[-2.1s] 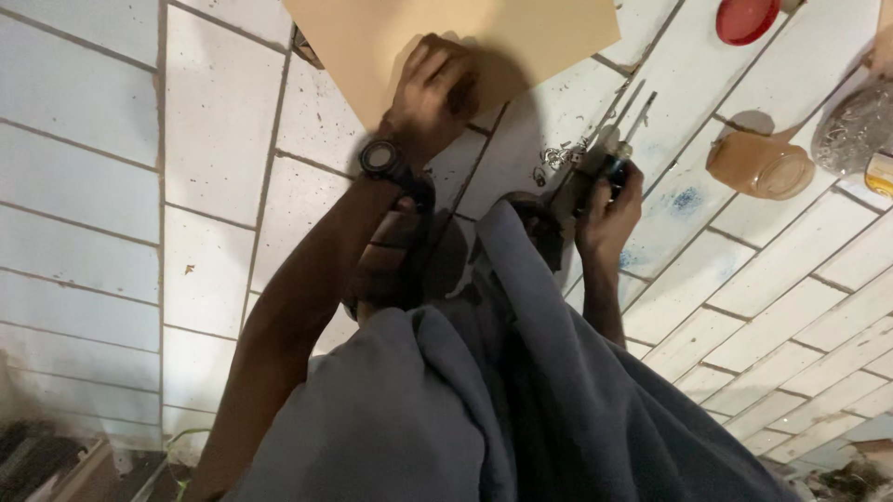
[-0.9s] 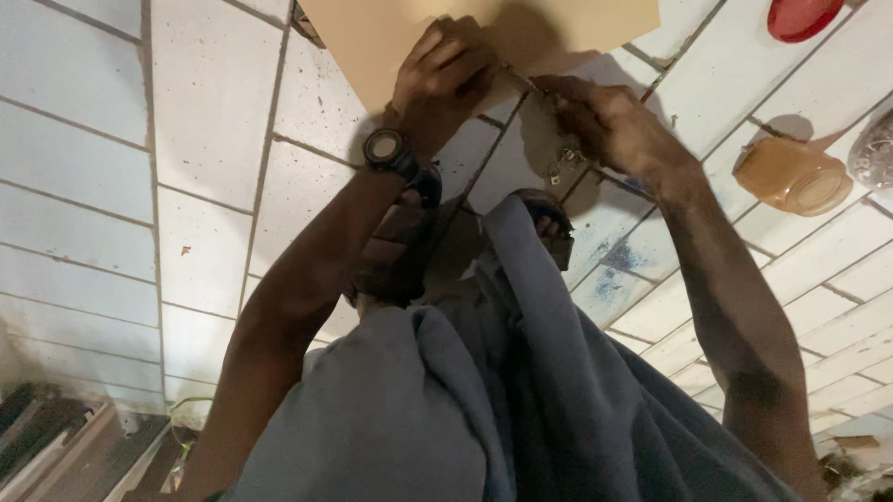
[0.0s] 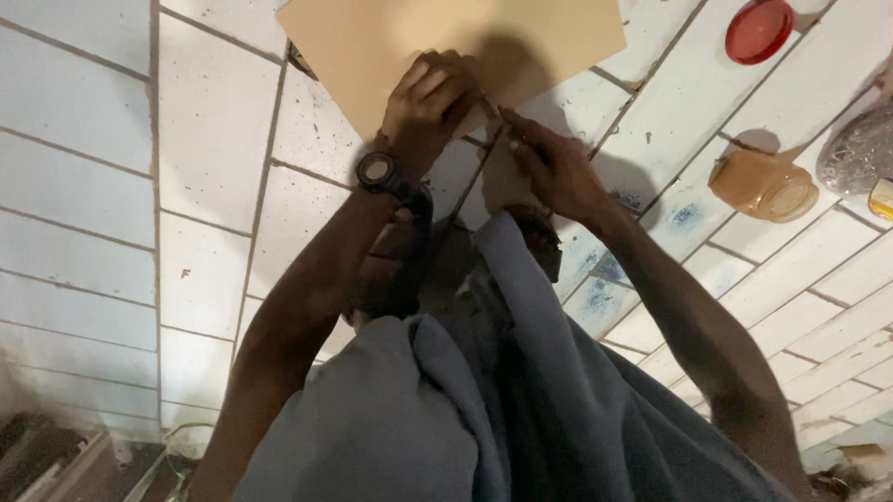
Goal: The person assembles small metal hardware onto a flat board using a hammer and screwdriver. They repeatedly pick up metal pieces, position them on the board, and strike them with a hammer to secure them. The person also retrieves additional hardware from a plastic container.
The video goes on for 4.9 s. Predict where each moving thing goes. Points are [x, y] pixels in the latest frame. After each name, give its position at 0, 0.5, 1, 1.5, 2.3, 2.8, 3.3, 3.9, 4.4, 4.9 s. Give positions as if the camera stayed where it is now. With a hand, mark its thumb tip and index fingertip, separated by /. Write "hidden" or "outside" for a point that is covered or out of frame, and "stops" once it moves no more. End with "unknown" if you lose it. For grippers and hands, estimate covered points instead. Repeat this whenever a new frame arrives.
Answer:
screwdriver with dark blue handle: [513, 139] [505, 157] [509, 134] [537, 199] stops
hammer with wooden handle: hidden hidden [675, 30] [675, 30] [772, 299] [731, 260] [536, 266] [551, 241] [509, 171] [581, 164]
tan board with two ring hangers: [449, 35] [446, 44] [436, 42] [436, 41] [433, 48] [434, 44] [425, 45] [441, 54] [435, 37] [442, 42]
left hand: [472, 99]/[473, 85] [473, 92]/[478, 78] [464, 103]/[465, 92] [458, 103]/[462, 95] [442, 120]/[454, 84] [451, 117]/[456, 84] [453, 125]/[414, 24] [454, 157]/[412, 28] [453, 148]/[414, 20] [455, 154]/[415, 21]
right hand: [515, 144]/[506, 104] [508, 145]/[496, 113] [513, 172]/[498, 114] [625, 105]/[633, 52] [794, 330]/[824, 322] [711, 264]/[734, 256] [543, 308]/[550, 277] [545, 307]/[560, 272] [522, 248]/[554, 215] [541, 225]/[549, 220]

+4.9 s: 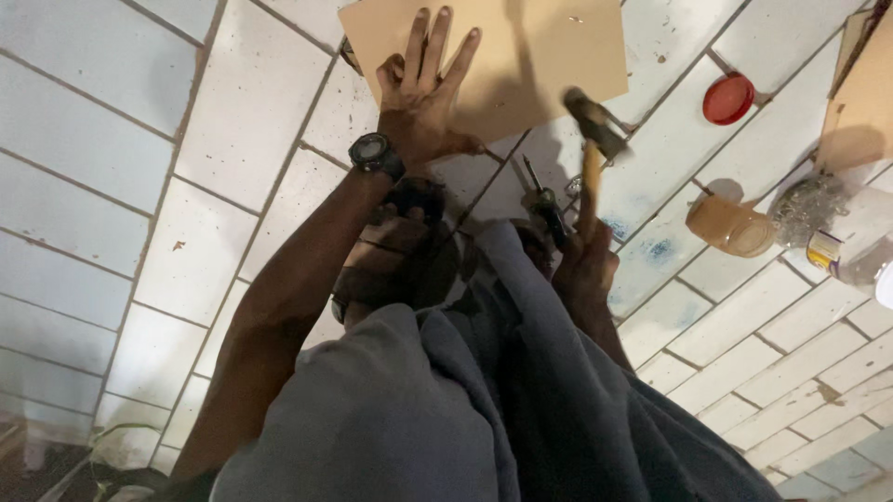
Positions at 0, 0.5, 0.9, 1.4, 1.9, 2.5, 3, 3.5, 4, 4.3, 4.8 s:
hammer with wooden handle: [590, 174] [544, 157] [555, 169] [544, 163] [609, 223] [613, 229] stops
tan board with two ring hangers: [488, 53] [489, 40] [490, 53] [495, 47] [508, 76] [670, 131] outside hidden hidden hidden hidden
clear plastic hardware jar: [837, 234] [837, 234] [837, 234] [837, 234] [837, 234] [837, 234] [837, 234] [837, 234] [837, 234] [863, 235] outside
left hand: [480, 154]/[471, 31] [484, 153]/[477, 30] [484, 166]/[473, 44] [488, 150]/[474, 41] [479, 149]/[491, 95] [518, 110]/[521, 107] [535, 155]/[539, 113] [497, 215]/[500, 200] [496, 222]/[501, 209] [507, 235]/[519, 220] [516, 233]/[521, 190]
right hand: [553, 222]/[556, 223] [556, 231]/[575, 217] [550, 227]/[566, 214] [535, 239]/[559, 218] [594, 282]/[618, 274] [617, 264]/[607, 222] outside [670, 239]/[672, 229] [878, 291]/outside outside outside

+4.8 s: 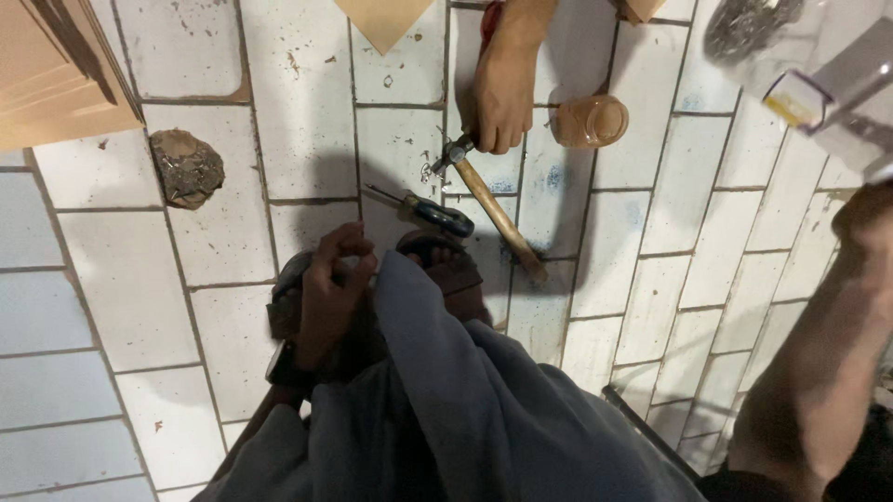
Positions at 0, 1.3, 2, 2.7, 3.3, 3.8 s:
clear plastic hardware jar: [816, 70] [389, 264] [422, 294] [373, 271] [465, 285] [459, 286]
white round jar lid: hidden [477, 263] [494, 291] [561, 255] [534, 249] [534, 249]
left hand: [375, 256]/[362, 219] [328, 280]/[325, 234] [363, 278]/[387, 267] [249, 258]/[317, 203] [374, 275]/[387, 242] [381, 282]/[386, 241]
right hand: [823, 174]/outside [456, 302]/[424, 257] [482, 261]/[489, 267] [577, 197]/[585, 215] [410, 299]/[392, 294] [434, 297]/[422, 297]

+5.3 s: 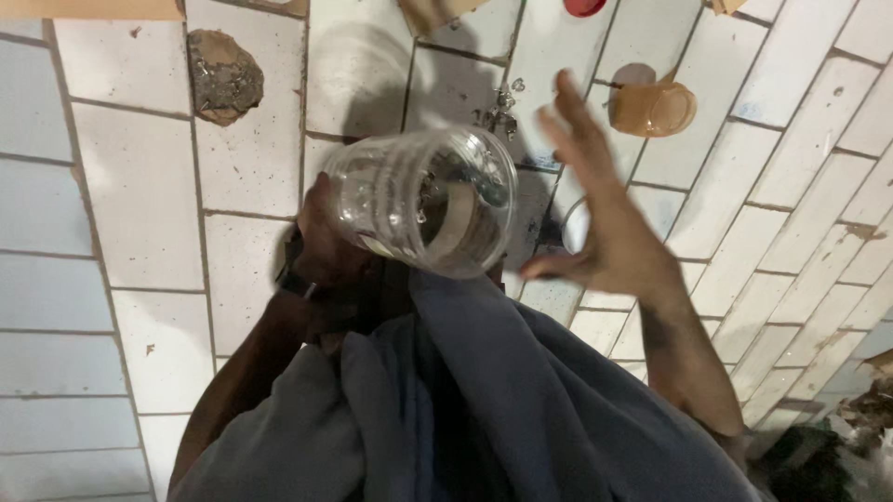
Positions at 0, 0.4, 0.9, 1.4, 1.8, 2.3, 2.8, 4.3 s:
clear plastic hardware jar: [419, 199] [495, 231] [833, 207] [754, 170] stops
white round jar lid: [578, 227] [578, 227] [578, 227] [578, 227] [605, 212] [839, 160] [845, 162] [790, 170]
left hand: [325, 176]/[371, 167] [397, 193]/[441, 178] [436, 243]/[444, 240] [438, 257]/[448, 249] [427, 259]/[438, 248] [426, 246]/[435, 237] [426, 248]/[432, 241] [437, 204]/[436, 193]
right hand: [518, 257]/[545, 131] [516, 311]/[556, 178] [818, 255]/outside [716, 213]/[794, 193] [558, 239]/[618, 191] [756, 181]/[860, 151] [779, 174]/[871, 152] [440, 203]/[448, 183]

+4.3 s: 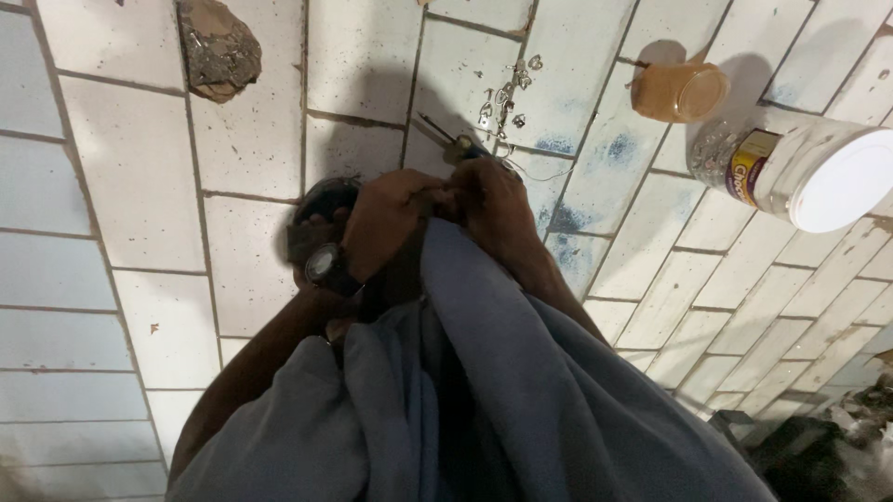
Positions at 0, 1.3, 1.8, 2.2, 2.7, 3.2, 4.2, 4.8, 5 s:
plain tan board: hidden hidden hidden hidden hidden hidden [338, 13] outside outside
small metal ring hanger: hidden hidden [483, 141] [430, 149] [450, 145] [494, 96] [463, 107] [520, 67] [433, 132]
left hand: [443, 196]/[442, 184] [422, 181]/[422, 177] [415, 163]/[415, 149] [423, 161]/[421, 139] [427, 166]/[440, 149] outside [341, 146]/[326, 118] [297, 85]/[303, 79] [300, 115]/[312, 108]
right hand: [446, 194]/[455, 174] [506, 100]/[501, 87] [484, 140]/[482, 138] [441, 159]/[441, 149] [466, 147]/[469, 136] [516, 95]/[517, 91] [443, 89]/[439, 108] [519, 86]/[523, 78] [455, 122]/[452, 115]

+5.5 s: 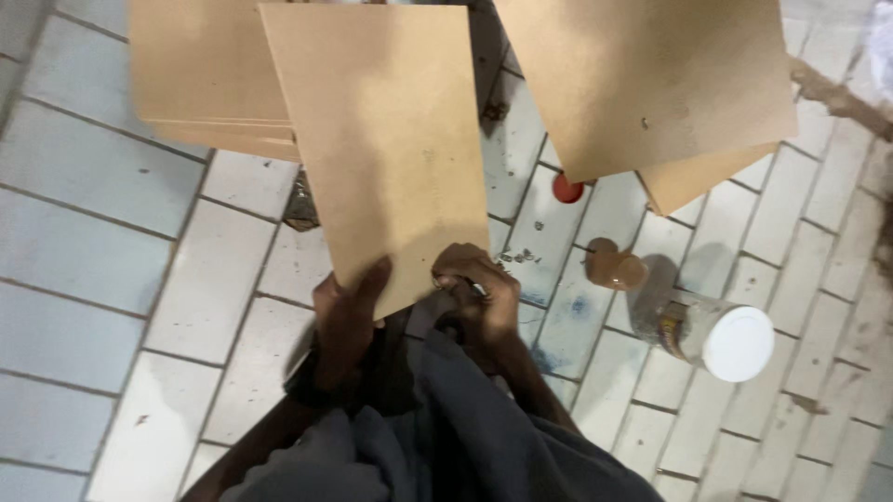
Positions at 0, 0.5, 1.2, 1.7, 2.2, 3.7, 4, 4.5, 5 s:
screwdriver with dark blue handle: [469, 288] [469, 288] [469, 288] [469, 288] [469, 288] [469, 288] [463, 282] [515, 310] [555, 332]
plain tan board: [388, 146] [407, 202] [419, 203] [334, 138] [338, 147] [265, 242] [302, 209] [303, 231] [321, 238]
small metal ring hanger: [442, 280] [448, 280] [437, 268] [408, 268] hidden hidden hidden hidden hidden
left hand: [389, 258]/[390, 255] [394, 260]/[398, 259] [399, 281]/[393, 281] [357, 280]/[348, 277] [339, 281]/[337, 273] [304, 328]/[297, 323] [332, 303]/[327, 299] [327, 313]/[325, 316] [330, 307]/[332, 308]
right hand: [445, 277]/[445, 273] [458, 270]/[457, 264] [445, 268]/[440, 259] [407, 262]/[412, 259] [403, 278]/[405, 253] [491, 162]/[487, 169] [460, 294]/[473, 266] [508, 305]/[516, 293] [445, 293]/[451, 248]

